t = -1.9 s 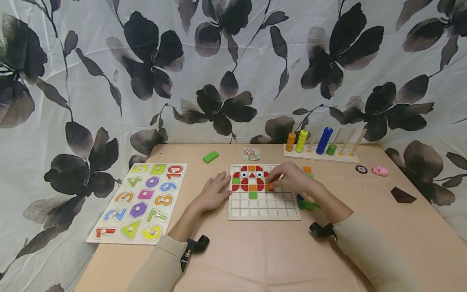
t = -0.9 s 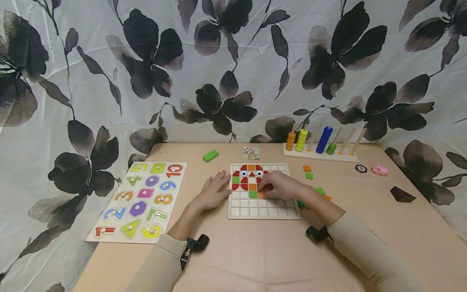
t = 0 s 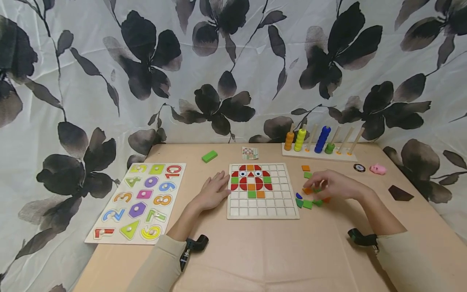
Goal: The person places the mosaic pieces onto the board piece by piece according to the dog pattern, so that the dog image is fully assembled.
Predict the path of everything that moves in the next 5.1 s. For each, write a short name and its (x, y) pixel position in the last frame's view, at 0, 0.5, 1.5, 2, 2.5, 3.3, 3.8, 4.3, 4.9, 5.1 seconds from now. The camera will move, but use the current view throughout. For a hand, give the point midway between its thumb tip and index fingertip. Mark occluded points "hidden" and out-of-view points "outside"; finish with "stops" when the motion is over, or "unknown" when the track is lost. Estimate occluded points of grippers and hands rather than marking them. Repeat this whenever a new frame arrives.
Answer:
orange square tile: (326, 200) (326, 199) (275, 185) (269, 195) stops
dark green rounded tile: (299, 203) (299, 203) (299, 203) (299, 203) (299, 203) (298, 201) (301, 201) (287, 187) (276, 193) (276, 194)
right hand: (308, 193) (325, 201) (275, 187) (267, 197) (267, 199) (296, 203) (300, 204) (288, 189) (276, 197) (275, 197)

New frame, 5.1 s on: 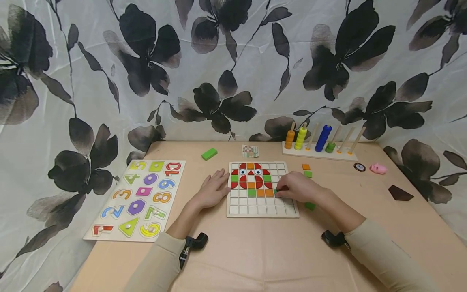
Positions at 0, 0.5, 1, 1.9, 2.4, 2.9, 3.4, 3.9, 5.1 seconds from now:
blue rounded tile: hidden hidden (299, 194) (286, 192) stops
green square tile: hidden hidden hidden hidden hidden hidden hidden (318, 188) (279, 187)
right hand: (276, 196) (280, 193) (298, 193) (286, 193) (285, 194) (285, 195) (291, 182) (314, 183) (278, 188)

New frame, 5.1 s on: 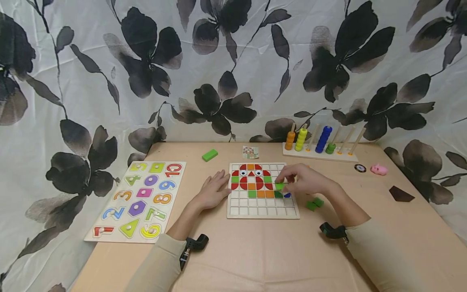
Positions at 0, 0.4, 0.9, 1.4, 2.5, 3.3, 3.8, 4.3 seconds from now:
green square tile: (279, 187) (253, 202) stops
orange square tile: (308, 188) (308, 188) (308, 188) (308, 188) (307, 189) (288, 176) (264, 192) (262, 200)
right hand: (279, 188) (252, 204) (250, 205) (250, 206) (305, 190) (288, 176) (263, 190) (259, 199)

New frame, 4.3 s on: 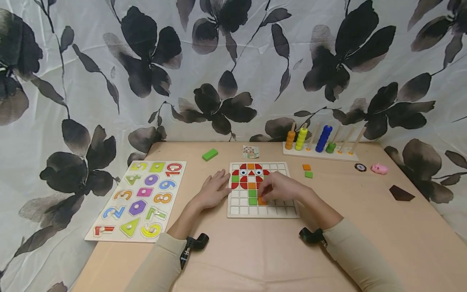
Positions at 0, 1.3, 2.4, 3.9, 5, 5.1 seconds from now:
orange square tile: (306, 167) (305, 167) (296, 165) (270, 200) stops
right hand: (259, 200) (300, 163) (296, 165) (268, 197) (309, 176) (308, 176)

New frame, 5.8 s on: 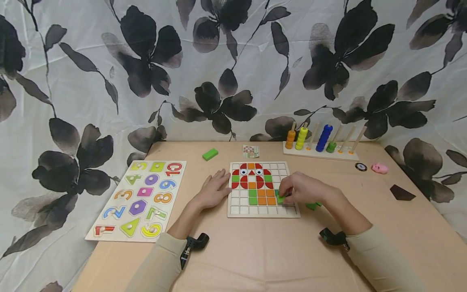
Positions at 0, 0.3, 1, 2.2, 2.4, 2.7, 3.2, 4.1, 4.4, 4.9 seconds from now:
green square tile: (319, 203) hidden hidden (317, 192) (308, 183) (282, 175) (256, 192) (254, 210) stops
right hand: (280, 202) (279, 205) (280, 206) (316, 193) (308, 182) (282, 174) (254, 190) (248, 211) (248, 211) (270, 194)

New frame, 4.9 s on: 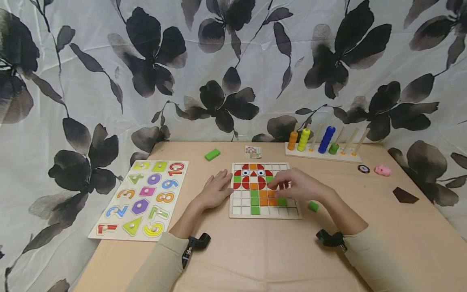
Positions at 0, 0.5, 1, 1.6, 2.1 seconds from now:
green square tile: (314, 206) (314, 206) (310, 204) (287, 208) (283, 211)
right hand: (271, 194) (311, 205) (309, 205) (287, 211) (282, 216)

